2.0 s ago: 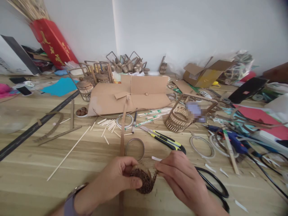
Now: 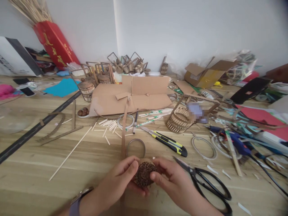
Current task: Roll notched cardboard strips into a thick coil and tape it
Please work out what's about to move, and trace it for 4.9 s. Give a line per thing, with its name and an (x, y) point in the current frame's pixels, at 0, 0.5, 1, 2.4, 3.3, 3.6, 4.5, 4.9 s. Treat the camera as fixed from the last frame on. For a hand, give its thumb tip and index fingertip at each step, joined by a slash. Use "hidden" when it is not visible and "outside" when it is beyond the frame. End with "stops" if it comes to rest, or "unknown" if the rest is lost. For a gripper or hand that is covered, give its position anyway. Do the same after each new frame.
rolled cardboard coil: (145, 173) (147, 170) (144, 195) (136, 159) (141, 175) (141, 177) (137, 180) (135, 181)
long notched cardboard strip: (123, 148) (123, 148) (123, 148) (153, 150) (179, 142) (181, 144) (182, 148) (174, 146)
left hand: (140, 159)/(145, 172) (146, 170)/(147, 174) outside/(156, 197) (135, 169)/(142, 155) (140, 179)/(152, 172) (141, 182)/(153, 173) (150, 196)/(151, 172) (142, 191)/(148, 174)
right hand: (149, 172)/(151, 175) (150, 168)/(153, 175) (147, 198)/(139, 191) (145, 205)/(139, 202) (157, 179)/(147, 161) (156, 179)/(149, 171) (148, 187)/(142, 181) (148, 187)/(144, 176)

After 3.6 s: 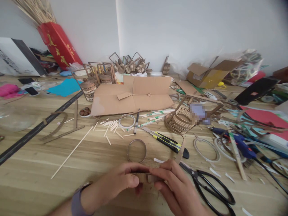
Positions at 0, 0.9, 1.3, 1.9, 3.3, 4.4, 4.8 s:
rolled cardboard coil: (141, 178) (137, 180) (136, 181) (139, 180) (140, 174) (141, 176) (140, 177)
long notched cardboard strip: (183, 146) (183, 149) (175, 147) (182, 150) (184, 152) (178, 152) (176, 151)
left hand: (141, 183)/(154, 174) (150, 198)/(152, 174) (142, 192)/(149, 175) (143, 186)/(149, 167) (149, 192)/(145, 155) (139, 194)/(144, 154) (138, 190)/(147, 158)
right hand: (157, 180)/(150, 172) (149, 189)/(143, 182) (149, 189)/(144, 177) (154, 179)/(146, 174) (155, 180)/(146, 175) (157, 173)/(147, 171) (156, 178)/(147, 172)

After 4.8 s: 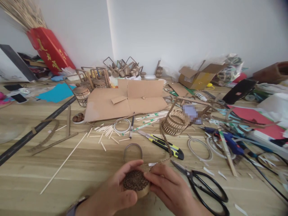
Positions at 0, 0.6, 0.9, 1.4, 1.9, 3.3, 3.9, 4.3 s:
rolled cardboard coil: (136, 183) (137, 178) (137, 185) (137, 178) (138, 180) (133, 175) (132, 174) (126, 163)
long notched cardboard strip: (170, 153) (169, 152) (164, 149) (165, 147) (161, 146) (153, 149) (151, 146) (139, 137)
left hand: (134, 198)/(143, 163) (137, 198)/(142, 159) (135, 209)/(143, 162) (140, 197)/(142, 159) (137, 206)/(142, 160) (140, 189)/(137, 162) (139, 184)/(136, 161) (133, 165)/(129, 152)

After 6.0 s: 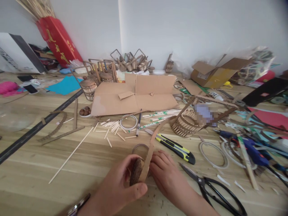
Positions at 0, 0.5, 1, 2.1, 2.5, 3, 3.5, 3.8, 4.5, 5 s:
rolled cardboard coil: (137, 172) (137, 170) (137, 168) (136, 170) (134, 171) (137, 181) (143, 192) (143, 186) (147, 191) (146, 189)
long notched cardboard strip: (153, 139) (154, 137) (154, 137) (153, 137) (150, 141) (149, 143) (157, 158) (158, 163) (152, 156) (170, 160)
thin roll of double-sided tape: (141, 155) (141, 155) (142, 155) (142, 157) (146, 161) (146, 162) (144, 158) (137, 151) (140, 153) (144, 155)
left hand: (148, 186)/(143, 161) (147, 184)/(143, 160) (148, 181)/(144, 161) (147, 182)/(143, 163) (144, 184)/(141, 160) (148, 206)/(147, 167) outside/(149, 173) (148, 207)/(145, 167) (154, 212)/(147, 171) (151, 208)/(147, 170)
right hand: (150, 167)/(144, 169) (150, 169)/(143, 168) (150, 168)/(144, 169) (151, 167)/(145, 170) (158, 163)/(152, 166) (156, 169)/(151, 166) (160, 168)/(156, 172) (167, 168)/(162, 168) (155, 165)/(151, 164) (164, 162)/(162, 167)

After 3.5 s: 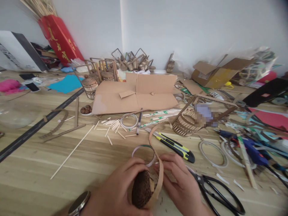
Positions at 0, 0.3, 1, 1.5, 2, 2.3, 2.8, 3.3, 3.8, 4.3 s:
rolled cardboard coil: (143, 189) (144, 183) (147, 188) (146, 186) (147, 187) (147, 187) (148, 189) (150, 191) (149, 196) (144, 174)
long notched cardboard strip: (158, 156) (158, 161) (152, 154) (170, 158) (172, 176) (151, 149) (151, 149) (151, 149) (161, 172) (130, 141)
thin roll of double-sided tape: (144, 156) (138, 149) (140, 152) (144, 153) (141, 155) (140, 155) (141, 158) (141, 158) (143, 157) (137, 150)
short piece of white tape: hidden hidden hidden hidden (153, 158) (153, 159) (153, 161) (153, 164) (174, 146) (161, 158)
left hand: outside/(150, 171) (148, 203)/(145, 165) (153, 208)/(148, 169) (150, 205)/(148, 167) (150, 205)/(148, 170) (149, 203)/(148, 169) (150, 203)/(149, 170) (153, 209)/(150, 172) (152, 207)/(149, 174) (142, 183)/(147, 161)
right hand: (161, 166)/(156, 169) (167, 166)/(162, 165) (156, 163)/(152, 162) (164, 160)/(162, 164) (166, 155)/(168, 167) (154, 164)/(147, 160) (153, 161)/(152, 169) (156, 163)/(153, 170) (171, 151)/(169, 155) (165, 175)/(159, 161)

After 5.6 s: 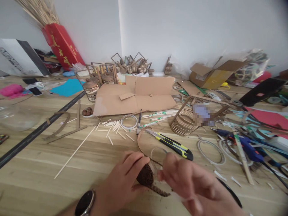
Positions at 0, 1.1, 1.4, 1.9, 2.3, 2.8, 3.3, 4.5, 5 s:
rolled cardboard coil: (145, 175) (145, 174) (146, 176) (146, 178) (149, 183) (149, 183) (147, 183) (140, 170) (140, 169)
long notched cardboard strip: (153, 160) (160, 206) (160, 207) (158, 203) (161, 207) (145, 156) (147, 161) (170, 177) (170, 176)
short piece of white tape: (180, 197) (155, 170) (155, 169) (152, 168) (151, 171) hidden hidden (145, 167) (146, 166)
left hand: (145, 178)/(149, 160) (144, 176)/(148, 160) (145, 178)/(149, 162) (145, 181)/(149, 164) (144, 182)/(150, 168) (147, 185)/(152, 167) (147, 185)/(152, 173) (140, 174)/(144, 159) (138, 172)/(143, 158)
right hand: (189, 199)/(184, 201) (156, 173)/(154, 173) (155, 172)/(154, 173) (152, 170)/(153, 167) (151, 173)/(148, 161) stops

